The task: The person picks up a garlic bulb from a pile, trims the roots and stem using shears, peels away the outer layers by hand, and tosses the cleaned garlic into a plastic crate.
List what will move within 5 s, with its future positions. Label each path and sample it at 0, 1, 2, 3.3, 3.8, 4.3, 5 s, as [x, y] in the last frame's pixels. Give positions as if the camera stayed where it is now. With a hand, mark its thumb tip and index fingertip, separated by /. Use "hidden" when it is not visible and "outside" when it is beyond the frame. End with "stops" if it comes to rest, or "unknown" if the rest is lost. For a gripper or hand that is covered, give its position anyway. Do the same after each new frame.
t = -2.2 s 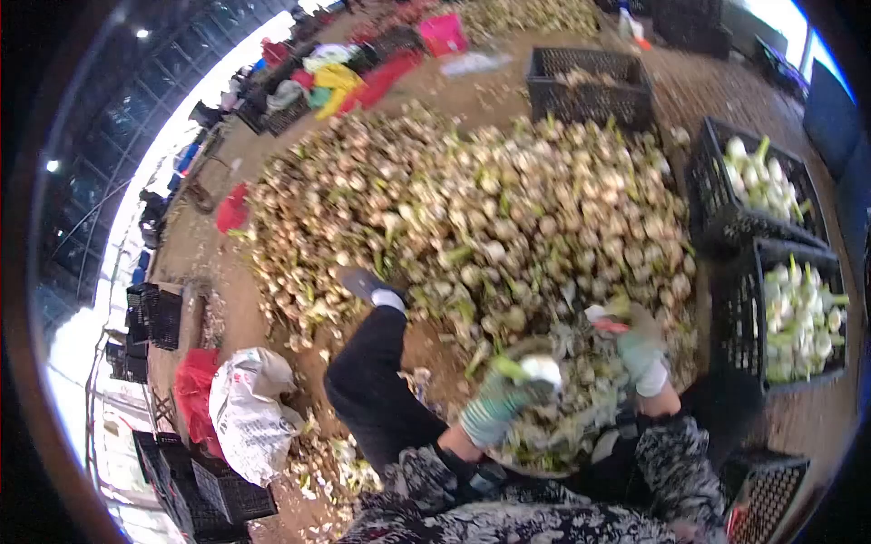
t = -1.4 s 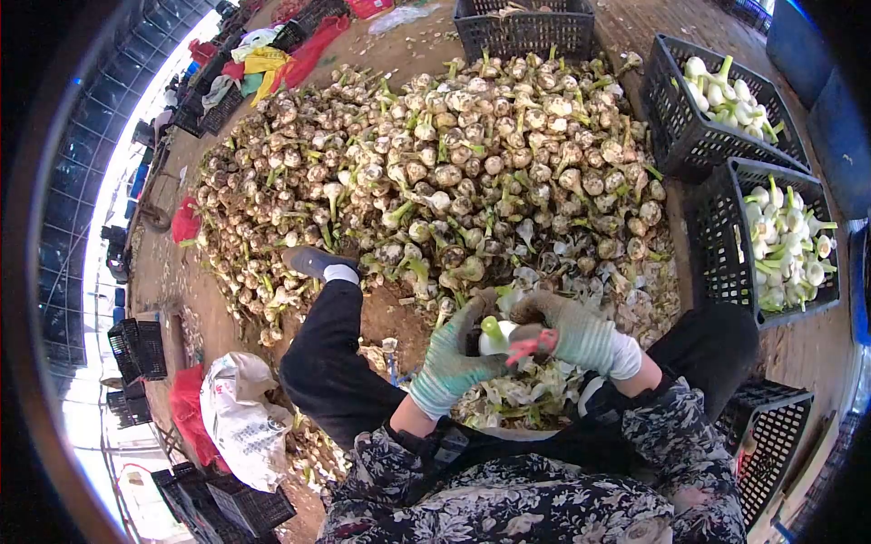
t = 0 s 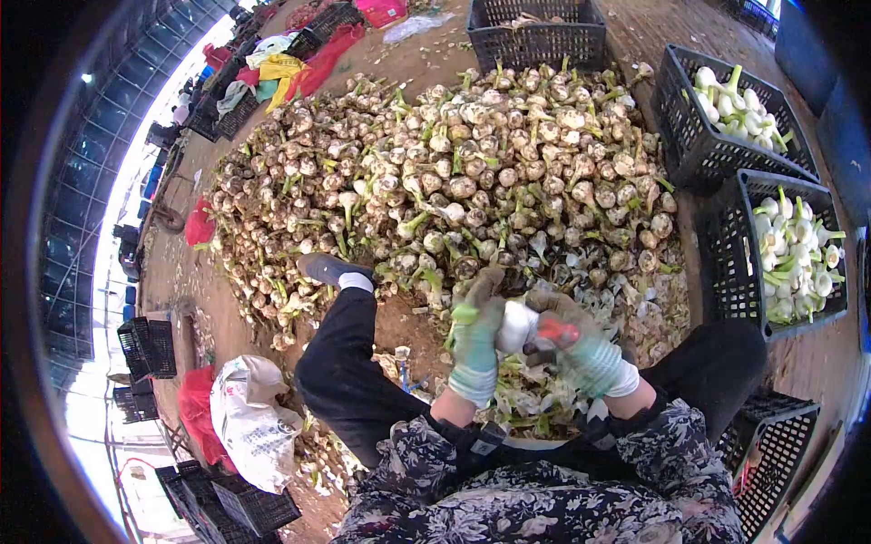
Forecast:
red-handled shears: [554, 330] [529, 337] [538, 354] [535, 391] [551, 298] [522, 220] [578, 237]
large garlic bulb: [513, 326] [496, 339] [483, 340] [409, 304] [545, 291] hidden hidden
left hand: [495, 307]/[500, 291] [481, 324]/[479, 282] [464, 301]/[496, 289] [399, 273]/[431, 258] [485, 274]/[489, 259] [468, 293]/[472, 293] [459, 294]/[466, 290]
right hand: [546, 332]/[536, 314] [528, 321]/[530, 310] [528, 330]/[513, 297] [560, 400]/[556, 381] [536, 299]/[534, 282] [513, 211]/[531, 203] [574, 261]/[575, 251]

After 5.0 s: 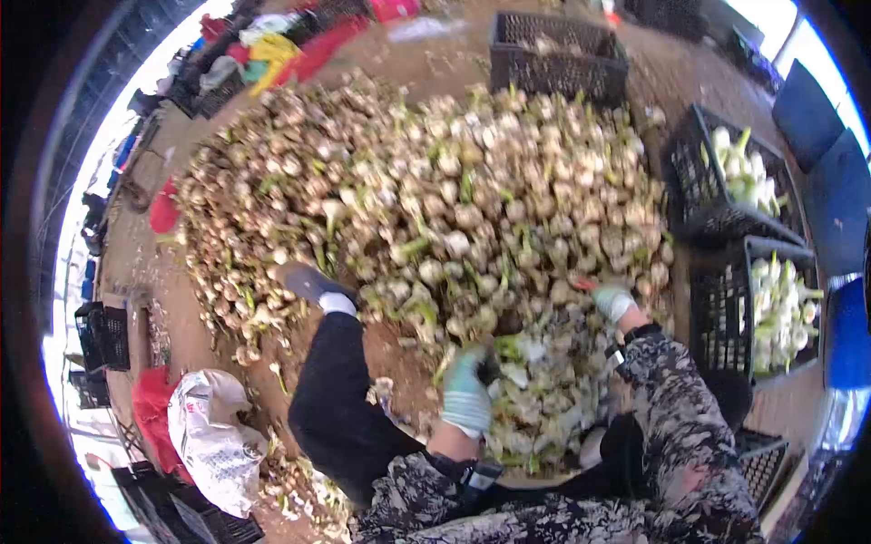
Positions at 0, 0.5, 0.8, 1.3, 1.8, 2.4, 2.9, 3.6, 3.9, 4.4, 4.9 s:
red-handled shears: [584, 283] [517, 314] [564, 296] [569, 392] [585, 387] [583, 405] [577, 392] [605, 391] [561, 429] [552, 402] [553, 394]
garlic bulb with short stem: hidden hidden [544, 307] [549, 363] [551, 393] [550, 393] [548, 392] [534, 402] [521, 409] [514, 413] [517, 405]
left hand: [481, 347]/[487, 341] [495, 343]/[503, 339] [500, 348]/[506, 345] [536, 372]/[556, 365] [566, 408]/[545, 375] [566, 406]/[546, 372] [531, 382]/[539, 372] [539, 417]/[537, 372] [517, 430]/[510, 375] [513, 436]/[501, 375] [519, 423]/[498, 368]
right hand: [578, 306]/[578, 295] [523, 313]/[539, 289] [563, 298]/[548, 302] [570, 389]/[568, 343] [566, 409]/[566, 375] [590, 403]/[562, 381] [569, 393]/[565, 375] [602, 390]/[596, 376] [562, 392]/[563, 369] [539, 404]/[534, 380] [546, 390]/[546, 380]

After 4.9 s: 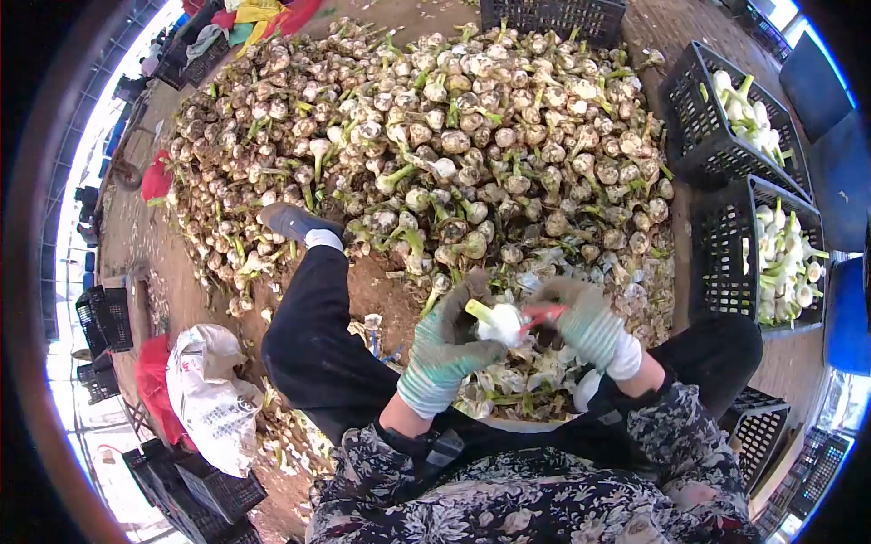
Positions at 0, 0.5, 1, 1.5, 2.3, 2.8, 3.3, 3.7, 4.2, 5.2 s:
red-handled shears: [542, 314] [551, 306] [542, 307] [526, 327] [538, 313] [566, 290] [524, 338] [520, 350] [540, 323] [521, 297]
garlic bulb with short stem: [501, 325] [501, 318] [483, 324] [491, 327] [507, 318] [512, 317] [494, 336] [491, 335] [502, 333] [512, 341]
left hand: [502, 344]/[478, 282] [494, 340]/[478, 281] [487, 343]/[477, 285] [508, 345]/[483, 274] [511, 336]/[486, 278] [519, 336]/[487, 279] [472, 313]/[502, 302] [485, 316]/[472, 285] [486, 325]/[477, 272] [534, 343]/[536, 314]
right hand: [533, 309]/[534, 299] [542, 310]/[534, 291] [531, 296]/[523, 294] [507, 329]/[512, 308] [531, 307]/[527, 283] [550, 296]/[536, 283] [515, 328]/[517, 320] [517, 336]/[517, 320] [528, 308]/[517, 309] [522, 332]/[507, 307]

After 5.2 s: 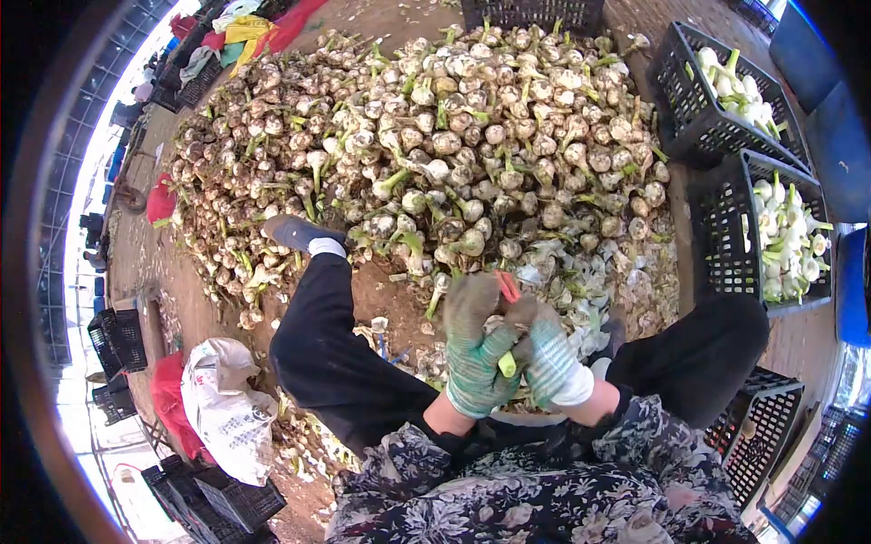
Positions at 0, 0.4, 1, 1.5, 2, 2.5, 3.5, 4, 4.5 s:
red-handled shears: [509, 287] [555, 277] [555, 275] [556, 316] [534, 358] [537, 348] [561, 273] [532, 389] [538, 332]
garlic bulb with short stem: [501, 330] [486, 327] [502, 339] [508, 342] [501, 340] [497, 329] [494, 328] [480, 318] [527, 316]
left hand: [521, 331]/[522, 302] [448, 288]/[484, 282] [474, 300]/[485, 290] [498, 328]/[501, 304] [481, 301]/[489, 291] [474, 289]/[493, 303] [474, 288]/[503, 293] [460, 281]/[488, 286] [503, 282]/[517, 281]
right hand: [511, 321]/[496, 298] [543, 274]/[533, 272] [544, 272]/[535, 264] [547, 324]/[506, 319] [525, 357]/[515, 308] [523, 327]/[521, 306] [546, 278]/[528, 267] [550, 365]/[524, 361] [525, 331]/[532, 278]

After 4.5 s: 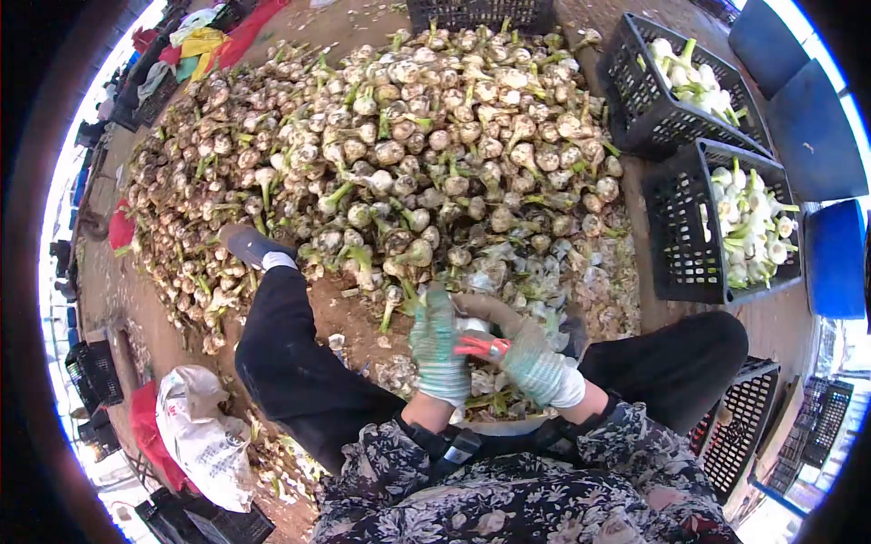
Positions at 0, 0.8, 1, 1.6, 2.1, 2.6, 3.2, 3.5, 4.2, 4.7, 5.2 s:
red-handled shears: [482, 347] [478, 239] [479, 251] [481, 321] [507, 317] [530, 337] [530, 311] [524, 316] [505, 348] [505, 345] [517, 304]
garlic bulb with long green stem: hidden hidden hidden [428, 312] [470, 319] [486, 328] [486, 328] [473, 339] [471, 346] [470, 336] [458, 340]
left hand: [444, 297]/[459, 294] [418, 284]/[433, 281] [424, 299]/[437, 295] [441, 317]/[433, 289] [486, 344]/[442, 300] [510, 356]/[468, 299] [459, 321]/[464, 294] [487, 338]/[461, 303] [478, 377]/[470, 325] [478, 354]/[458, 308] [438, 323]/[432, 285]
right hand: [469, 347]/[471, 291] [469, 241]/[478, 214] [474, 268]/[476, 247] [490, 300]/[489, 245] [500, 318]/[506, 289] [547, 335]/[510, 293] [516, 308]/[509, 288] [514, 315]/[509, 293] [481, 345]/[475, 320] [496, 342]/[498, 320] [511, 298]/[512, 287]

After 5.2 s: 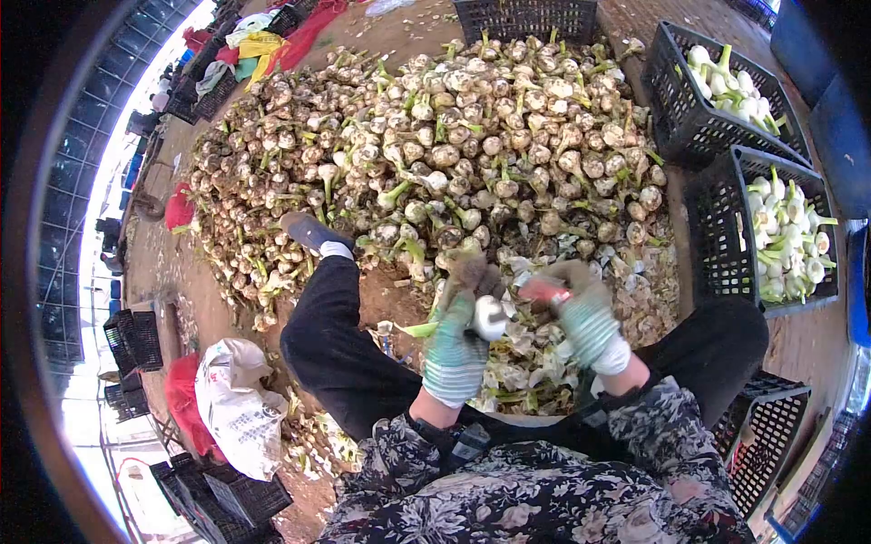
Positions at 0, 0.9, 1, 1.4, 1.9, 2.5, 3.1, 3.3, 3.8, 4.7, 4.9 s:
red-handled shears: [546, 291] [509, 338] [516, 334] [519, 329] [533, 320] [543, 272] [508, 348] [486, 369] [494, 342] [608, 194] hidden
garlic bulb with long green stem: [489, 318] [489, 321] [484, 322] [486, 326] [471, 315] [490, 332] [474, 336] [470, 333] [444, 330] hidden hidden
left hand: [472, 300]/[471, 269] [461, 293]/[454, 275] [461, 296]/[454, 276] [467, 293]/[460, 264] [459, 291]/[466, 252] [483, 298]/[490, 271] [473, 302]/[477, 260] [464, 304]/[470, 262] [425, 294]/[436, 246] [475, 270]/[475, 263] [472, 280]/[480, 275]
right hand: [540, 284]/[542, 275] [502, 323]/[513, 311] [505, 329]/[513, 315] [510, 326]/[515, 311] [548, 319]/[545, 312] [538, 271]/[526, 261] [502, 333]/[490, 311] [488, 366]/[470, 345] [487, 341]/[481, 322] [602, 210]/[600, 195] [553, 238]/[562, 222]

